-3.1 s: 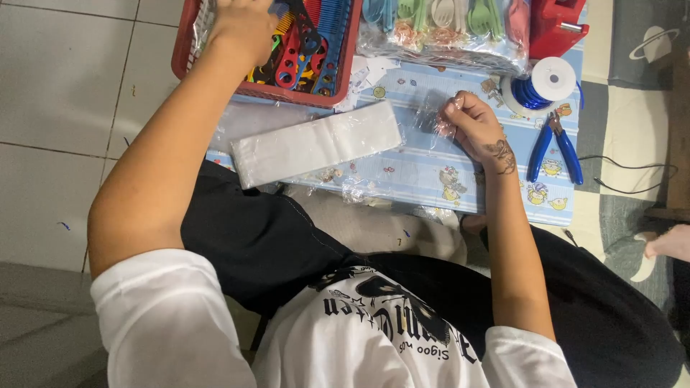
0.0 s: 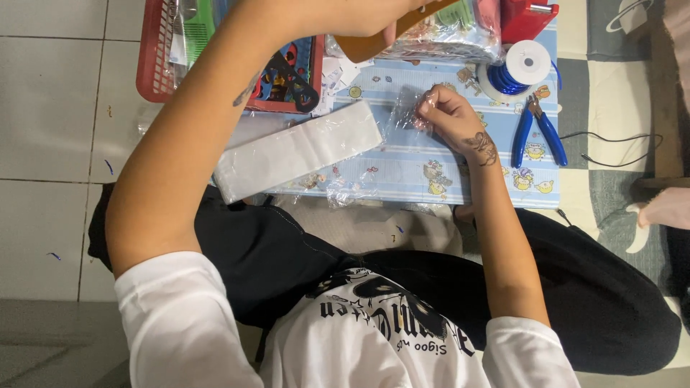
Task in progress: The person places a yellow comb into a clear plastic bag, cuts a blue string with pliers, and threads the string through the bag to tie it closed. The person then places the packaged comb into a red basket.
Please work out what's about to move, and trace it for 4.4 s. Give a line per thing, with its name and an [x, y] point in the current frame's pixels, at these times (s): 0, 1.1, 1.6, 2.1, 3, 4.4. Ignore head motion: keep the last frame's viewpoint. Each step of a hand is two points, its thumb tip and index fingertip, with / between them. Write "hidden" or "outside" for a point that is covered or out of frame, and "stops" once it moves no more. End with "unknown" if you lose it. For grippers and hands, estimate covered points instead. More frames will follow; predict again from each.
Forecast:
yellow comb: hidden hidden hidden [426, 53] [504, 67] [317, 140]
clear plastic bag: [410, 110] [402, 144] [408, 145] [413, 108] [474, 91] [337, 118]
right hand: [418, 105]/[427, 113] [402, 157]/[413, 150] [407, 163]/[417, 153] [418, 127]/[440, 101] [550, 35]/outside [419, 83]/[411, 79]

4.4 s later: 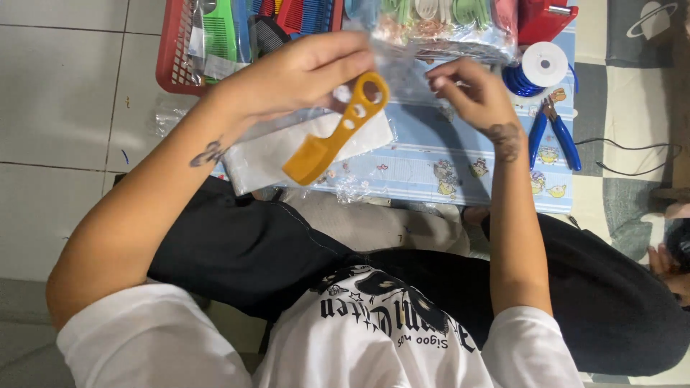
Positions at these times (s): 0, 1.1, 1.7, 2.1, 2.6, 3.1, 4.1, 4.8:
yellow comb: [336, 134] [283, 140] [282, 150] [292, 157] [292, 158] [297, 161] [325, 173] [335, 156]
clear plastic bag: [356, 113] [290, 131] [289, 144] [300, 152] [300, 153] [304, 156] [325, 167] [335, 149]
small white paper label: hidden hidden [410, 84] [394, 85] [397, 76] [369, 106] [360, 110] [352, 131]
left hand: [369, 67]/[370, 81] [310, 82]/[305, 91] [338, 107]/[316, 112] [348, 118]/[336, 125] [348, 116]/[330, 121] [343, 101]/[353, 113] [342, 143]/[354, 123] [343, 102]/[346, 114]
right hand: [439, 81]/[431, 77] [351, 93]/[337, 60] [417, 83]/[415, 93] [396, 98]/[419, 73] [398, 92]/[420, 64] [382, 102]/[378, 78] [370, 115]/[380, 98] [381, 118]/[378, 113]

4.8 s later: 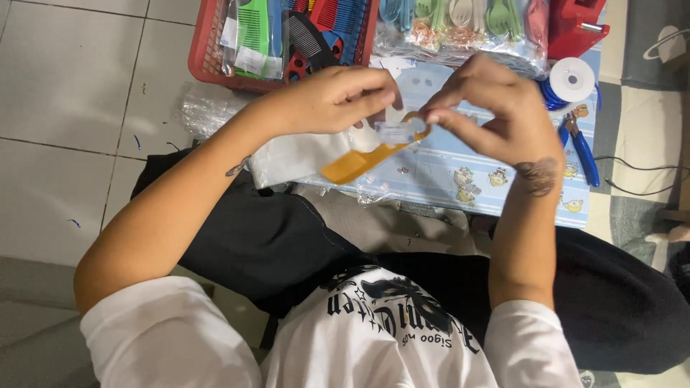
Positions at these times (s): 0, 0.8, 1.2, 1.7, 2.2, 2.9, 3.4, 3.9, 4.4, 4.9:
yellow comb: [375, 155] [513, 176] [444, 169] [441, 168] [436, 166] [437, 160] [430, 162] [429, 163] [419, 187] [426, 187]
clear plastic bag: [375, 149] [502, 163] [441, 161] [438, 160] [433, 158] [433, 150] [426, 153] [423, 160] [414, 184] [420, 184]
small white paper label: [395, 131] [460, 238] [411, 215] [412, 214] [404, 211] [408, 207] [406, 210] [401, 209] [377, 211] [385, 215]
blue string: [599, 96] [599, 96] [599, 96] [599, 96] [599, 96] [609, 89] [614, 85] [585, 127] [529, 135] [515, 140]
left hand: [389, 102]/[387, 114] [541, 90]/[553, 84] [465, 102]/[461, 95] [456, 104]/[455, 95] [458, 102]/[451, 100] [456, 92]/[450, 90] [451, 89]/[448, 76] [481, 84]/[479, 93] [503, 160]/[504, 152] [505, 151]/[502, 150]
right hand: [427, 121]/[424, 115] [570, 74]/[616, 50] [477, 115]/[475, 122] [472, 114]/[471, 122] [481, 110]/[476, 114] [613, 81]/[608, 86] [620, 98]/[629, 103] [569, 170]/[575, 188] [477, 174]/[478, 187] [552, 171]/[556, 154]

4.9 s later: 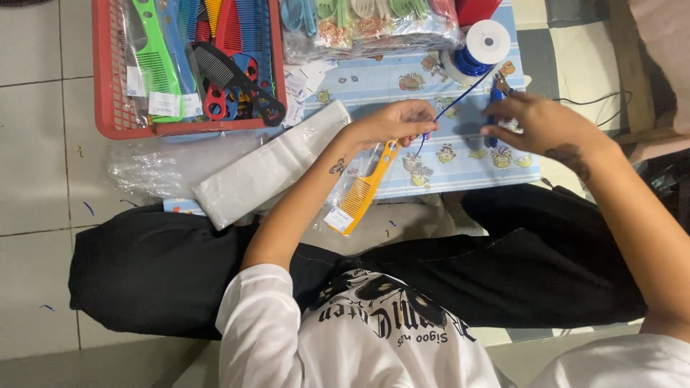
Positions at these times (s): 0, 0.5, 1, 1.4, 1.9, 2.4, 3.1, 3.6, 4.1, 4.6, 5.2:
blue-handled pliers: [499, 102] [505, 109] [479, 155] [472, 164] [471, 161] [465, 159] [465, 154] stops
left hand: [434, 129]/[433, 128] [433, 137]/[448, 120] [432, 137]/[449, 111] [433, 136]/[452, 105] [433, 136]/[450, 106] [431, 136]/[448, 103] [434, 132]/[448, 104] [434, 131]/[448, 105] stops
right hand: [482, 138]/[483, 119] [494, 141]/[504, 87] [495, 156]/[471, 142] [467, 168]/[450, 162] [461, 164]/[463, 165] [452, 163]/[455, 163] [452, 153]/[453, 158] [452, 155]/[453, 159] [454, 153]/[455, 159] stops

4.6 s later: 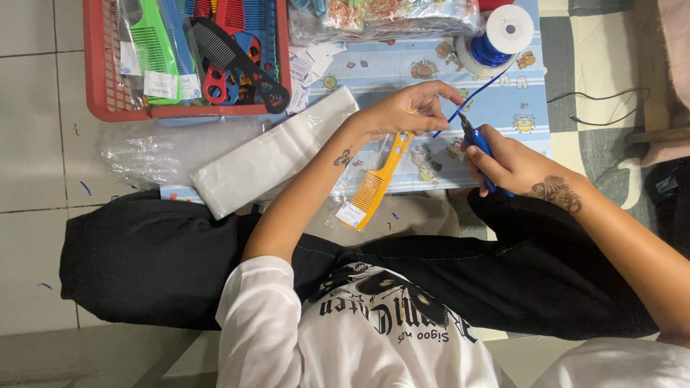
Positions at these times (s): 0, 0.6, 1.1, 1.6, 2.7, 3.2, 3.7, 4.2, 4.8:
right hand: [470, 151]/[469, 154] [472, 151]/[471, 157] [466, 156]/[469, 148] [466, 147]/[466, 155] [456, 149]/[459, 159] [466, 147]/[464, 163] [466, 146]/[448, 155] [462, 145]/[455, 155] [459, 157]/[462, 150]

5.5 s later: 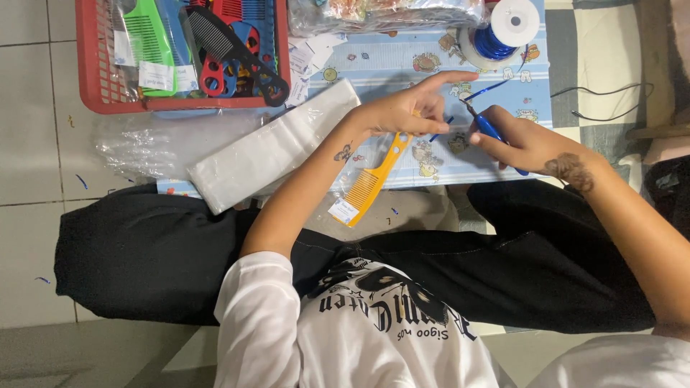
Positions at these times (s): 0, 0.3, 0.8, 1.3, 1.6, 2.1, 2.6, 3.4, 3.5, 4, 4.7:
yellow comb: [378, 175] [380, 175] [380, 174] [405, 158] [409, 161] [427, 148] [425, 149] [427, 151] [430, 150] [447, 154] [438, 153]
clear plastic bag: [372, 172] [373, 173] [375, 171] [400, 147] [405, 149] [424, 135] [422, 135] [423, 140] [426, 138] [446, 143] [438, 140]
small white paper label: [343, 211] [345, 212] [346, 212] [385, 210] [392, 211] [406, 196] [401, 195] [409, 203] [413, 203] [439, 211] hidden
left hand: [447, 134]/[473, 79] [447, 128]/[467, 87] [445, 126]/[451, 78] [426, 56]/[441, 56] [427, 55]/[435, 49] [443, 71]/[432, 60] [440, 73]/[430, 71] [440, 73]/[428, 80] [438, 72]/[435, 79] [436, 79]/[428, 82] [442, 78]/[427, 80]
right hand: [474, 142]/[484, 140] [470, 145]/[485, 102] [451, 114]/[448, 100] [455, 109]/[451, 104] [418, 118]/[427, 97] [443, 83]/[444, 85] [451, 70]/[446, 82] [444, 88]/[460, 77] [452, 83]/[461, 74] [453, 74]/[449, 76] [448, 79]/[442, 78]

